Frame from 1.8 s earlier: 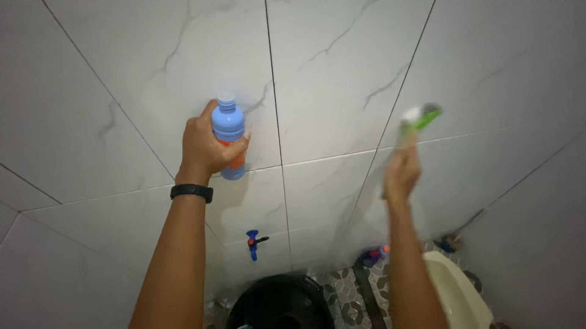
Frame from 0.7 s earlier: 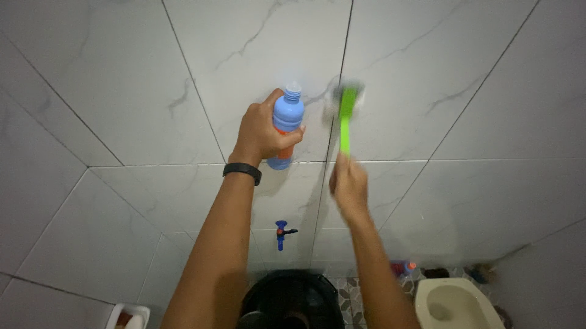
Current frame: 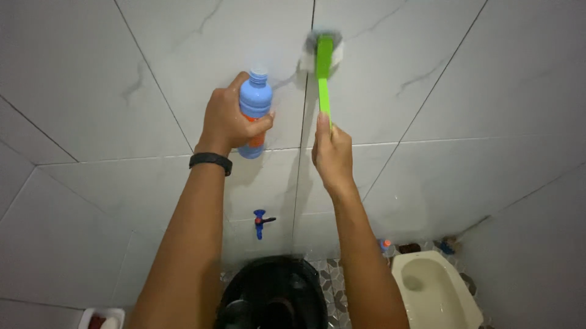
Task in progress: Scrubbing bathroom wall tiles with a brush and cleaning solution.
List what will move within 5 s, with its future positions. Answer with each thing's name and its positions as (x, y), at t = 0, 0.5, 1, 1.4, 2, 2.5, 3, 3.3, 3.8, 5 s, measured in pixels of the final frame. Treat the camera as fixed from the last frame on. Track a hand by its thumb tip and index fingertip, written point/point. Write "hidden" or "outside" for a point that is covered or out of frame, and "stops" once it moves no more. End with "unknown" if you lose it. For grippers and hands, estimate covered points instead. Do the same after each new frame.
green scrub brush: (323, 78) (314, 102) (308, 162) (309, 144) (331, 130) (338, 63) (320, 85) (313, 151) (309, 98) (322, 75)
left hand: (273, 113)/(258, 89) (270, 109)/(253, 86) (267, 107)/(248, 80) (267, 110)/(249, 85) (268, 107)/(251, 83) (269, 110)/(254, 81) stops
right hand: (324, 118)/(319, 146) (315, 138)/(309, 162) (310, 185)/(308, 207) (311, 172)/(307, 193) (332, 160)/(327, 182) (338, 100)/(330, 131) (319, 122)/(314, 149) (311, 177)/(308, 202) (311, 131)/(301, 151) (323, 105)/(318, 134)

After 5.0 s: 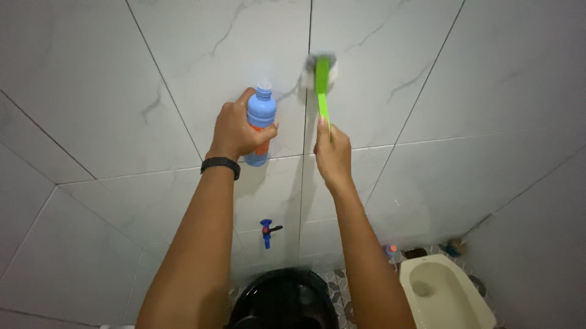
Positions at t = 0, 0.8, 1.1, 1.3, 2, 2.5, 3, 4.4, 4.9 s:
green scrub brush: (321, 91) (316, 132) (315, 179) (341, 94) (356, 76) (355, 141) (344, 186) (391, 139) (354, 183)
left hand: (276, 126)/(262, 97) (276, 123)/(260, 97) (274, 127)/(257, 100) (276, 127)/(259, 98) (272, 123)/(256, 101) (272, 126)/(256, 106) (268, 125)/(254, 103) (271, 127)/(253, 107) (268, 120)/(250, 101)
right hand: (323, 118)/(319, 145) (316, 158)/(313, 175) (315, 199)/(310, 213) (338, 128)/(330, 151) (353, 110)/(346, 138) (353, 166)/(348, 181) (345, 201)/(343, 214) (391, 160)/(386, 184) (354, 199)/(351, 219)

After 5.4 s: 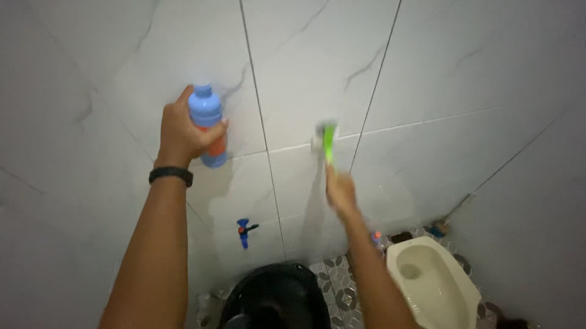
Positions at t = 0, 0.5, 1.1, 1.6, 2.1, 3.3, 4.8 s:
blue cleaner bottle with orange label: (208, 125) (209, 131) (216, 129) (214, 133) (213, 132) (223, 129) (214, 130)
green scrub brush: (329, 146) (328, 82) (291, 82) (278, 111) (280, 178) (286, 176) (278, 128)
left hand: (227, 121)/(208, 100) (228, 129)/(209, 110) (232, 128)/(216, 103) (230, 131)/(212, 105) (232, 130)/(207, 101) (242, 127)/(224, 102) (232, 127)/(208, 99)
right hand: (329, 165)/(329, 189) (329, 115)/(324, 134) (296, 113)/(292, 138) (281, 139)/(279, 160) (283, 197)/(284, 216) (289, 195)/(286, 215) (281, 153)/(280, 177)

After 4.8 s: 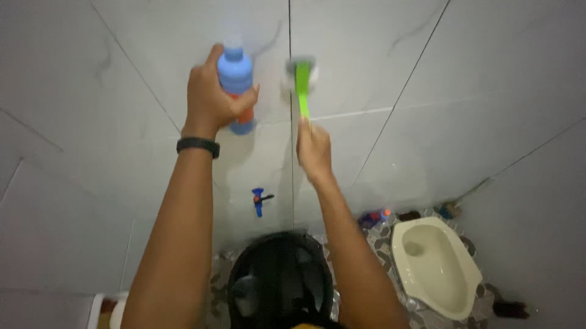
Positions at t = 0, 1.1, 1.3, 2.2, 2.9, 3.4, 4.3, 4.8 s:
green scrub brush: (303, 91) (300, 118) (302, 7) (311, 113) (312, 141) (320, 92) (332, 127) (329, 125)
left hand: (257, 86)/(232, 53) (256, 80)/(235, 59) (258, 82)/(236, 57) (267, 85)/(247, 60) (258, 85)/(234, 53) (260, 94)/(241, 67) (256, 86)/(237, 56) (255, 93)/(237, 66)
right hand: (304, 119)/(301, 144) (299, 138)/(294, 160) (303, 50)/(299, 87) (312, 132)/(308, 157) (312, 153)/(312, 177) (320, 118)/(315, 143) (332, 145)/(329, 169) (329, 142)/(322, 163)

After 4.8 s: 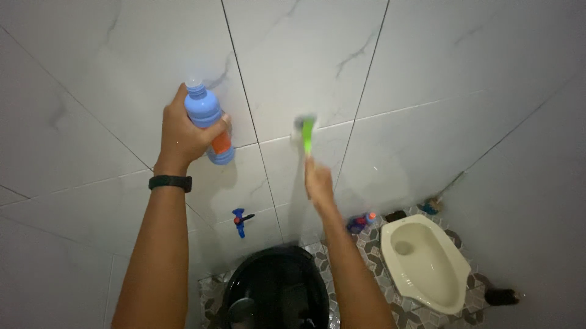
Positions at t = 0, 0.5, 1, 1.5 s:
blue cleaner bottle with orange label: (209, 123) (213, 128) (223, 138) (223, 141)
green scrub brush: (308, 140) (301, 53) (321, 59) (333, 137)
left hand: (229, 119)/(209, 96) (233, 124)/(211, 103) (242, 137)/(220, 110) (244, 137)/(218, 113)
right hand: (309, 156)/(305, 177) (305, 83)/(300, 114) (324, 85)/(321, 123) (336, 155)/(333, 166)

